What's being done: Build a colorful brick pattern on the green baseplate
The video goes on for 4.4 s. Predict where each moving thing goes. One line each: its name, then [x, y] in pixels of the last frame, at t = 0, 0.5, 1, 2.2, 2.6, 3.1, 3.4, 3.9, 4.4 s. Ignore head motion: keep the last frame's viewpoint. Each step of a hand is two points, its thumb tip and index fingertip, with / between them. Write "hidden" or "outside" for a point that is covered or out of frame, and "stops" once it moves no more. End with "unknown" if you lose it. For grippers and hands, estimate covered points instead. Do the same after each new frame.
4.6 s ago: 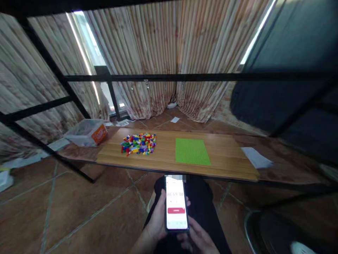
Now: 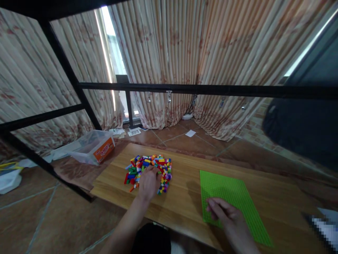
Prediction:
blue brick: hidden hidden hidden [155, 172] [155, 172] [155, 172] [161, 167] [184, 169] [194, 173]
left hand: [159, 174]/[161, 175] [202, 179]/[206, 179] [197, 176]/[201, 171] [138, 150]/[138, 149] [143, 151]/[144, 153] [145, 152]/[147, 154] [155, 156]/[156, 160] [186, 173]/[189, 172] [184, 177]/[188, 176]
right hand: [210, 201]/[206, 207] [214, 178]/[207, 177] [205, 180]/[204, 180] [156, 175]/[154, 172] [154, 174]/[155, 172] [154, 173]/[155, 172] [160, 170]/[160, 167] [184, 171]/[185, 166] [198, 169]/[193, 171]

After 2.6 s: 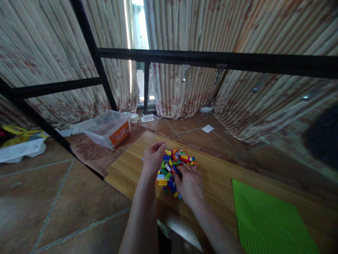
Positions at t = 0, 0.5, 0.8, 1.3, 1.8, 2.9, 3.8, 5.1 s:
blue brick: [176, 170] [177, 170] [188, 168] [221, 177] [231, 184] [250, 186] hidden [250, 197]
yellow brick: hidden hidden hidden hidden hidden hidden [224, 178] [234, 189]
small orange brick: hidden hidden hidden hidden [213, 183] [198, 180] stops
left hand: [169, 145]/[168, 146] [171, 146]/[171, 147] [182, 153]/[182, 158] [224, 183]/[228, 183] [215, 184]/[220, 184] [170, 150]/[170, 148] [230, 180]/[231, 178] [235, 188]/[240, 192]
right hand: [176, 173]/[175, 169] [176, 171]/[175, 169] [188, 172]/[186, 167] [222, 181]/[219, 173] [239, 180]/[227, 179] [260, 180]/[245, 183] [251, 189]/[248, 197] [245, 199]/[238, 187]

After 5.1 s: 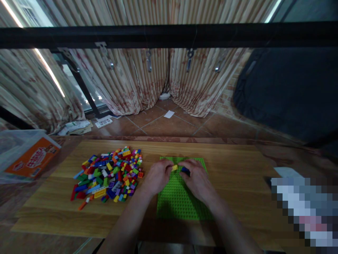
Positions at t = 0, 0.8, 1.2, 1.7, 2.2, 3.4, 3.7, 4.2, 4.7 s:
left hand: [171, 168]/[177, 169] [168, 165]/[175, 167] [163, 164]/[169, 163] [163, 165]/[168, 165] [166, 166]/[168, 165] [169, 166]/[171, 169] [171, 169]/[174, 166] [173, 172]/[176, 172] [174, 173]/[177, 173]
right hand: [182, 173]/[177, 165] [176, 171]/[173, 168] [177, 171]/[174, 168] [176, 171]/[173, 169] [177, 171]/[173, 169] [176, 171]/[173, 168] [179, 172]/[177, 163] [184, 170]/[182, 169] [185, 169]/[184, 169]

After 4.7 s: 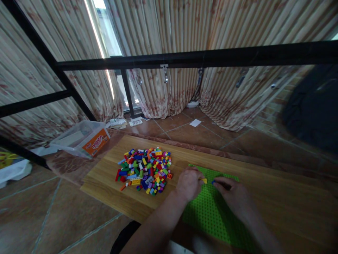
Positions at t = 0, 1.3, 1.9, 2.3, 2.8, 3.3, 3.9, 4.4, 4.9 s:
small orange brick: [170, 176] [170, 176] [170, 176] [170, 176] [170, 176] hidden hidden [220, 170] [226, 170]
left hand: [203, 182]/[206, 183] [198, 180]/[202, 183] [199, 180]/[202, 183] [200, 180]/[202, 183] [199, 180]/[203, 180] [173, 155]/[177, 150] [176, 157]/[179, 154] [197, 174]/[202, 168] [215, 186]/[219, 186]
right hand: [216, 182]/[214, 181] [205, 180]/[202, 179] [205, 180]/[202, 179] [205, 180]/[202, 179] [205, 180]/[203, 179] [178, 180]/[175, 176] [180, 175]/[174, 174] [216, 171]/[217, 167] [227, 170]/[226, 168]

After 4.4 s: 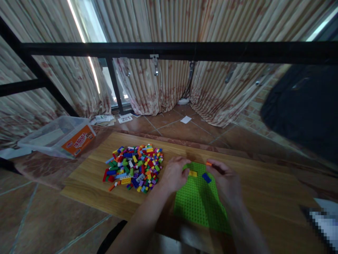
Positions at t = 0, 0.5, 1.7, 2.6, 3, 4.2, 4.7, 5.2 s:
blue brick: [206, 178] [210, 178] [187, 168] [188, 168] [188, 169] [201, 170] [206, 176] [205, 176]
small orange brick: [209, 164] [214, 164] [200, 174] [198, 174] [198, 175] hidden [199, 174] [199, 175]
left hand: [187, 170]/[192, 163] [205, 179]/[208, 179] [185, 169]/[189, 168] [185, 170]/[189, 169] [185, 171]/[189, 169] [197, 172]/[202, 163] [194, 175]/[200, 169] [195, 175]/[200, 173]
right hand: [205, 165]/[206, 161] [216, 164]/[214, 162] [200, 173]/[199, 171] [198, 176]/[196, 175] [198, 176]/[196, 175] [202, 173]/[197, 167] [207, 178]/[204, 174] [206, 177]/[203, 175]

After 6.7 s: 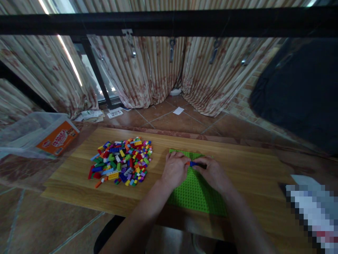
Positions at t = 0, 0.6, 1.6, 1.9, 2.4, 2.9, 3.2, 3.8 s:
left hand: [188, 164]/[191, 164] [188, 165]/[191, 163] [188, 165]/[191, 164] [183, 164]/[189, 156] [184, 164]/[187, 164] [184, 164]/[187, 164] [176, 161]/[181, 157] [178, 163]/[182, 165]
right hand: [194, 166]/[191, 163] [199, 163]/[194, 162] [198, 163]/[193, 163] [196, 161]/[192, 161] [191, 163]/[189, 163] [190, 163]/[188, 163] [198, 163]/[197, 158] [197, 165]/[195, 164]

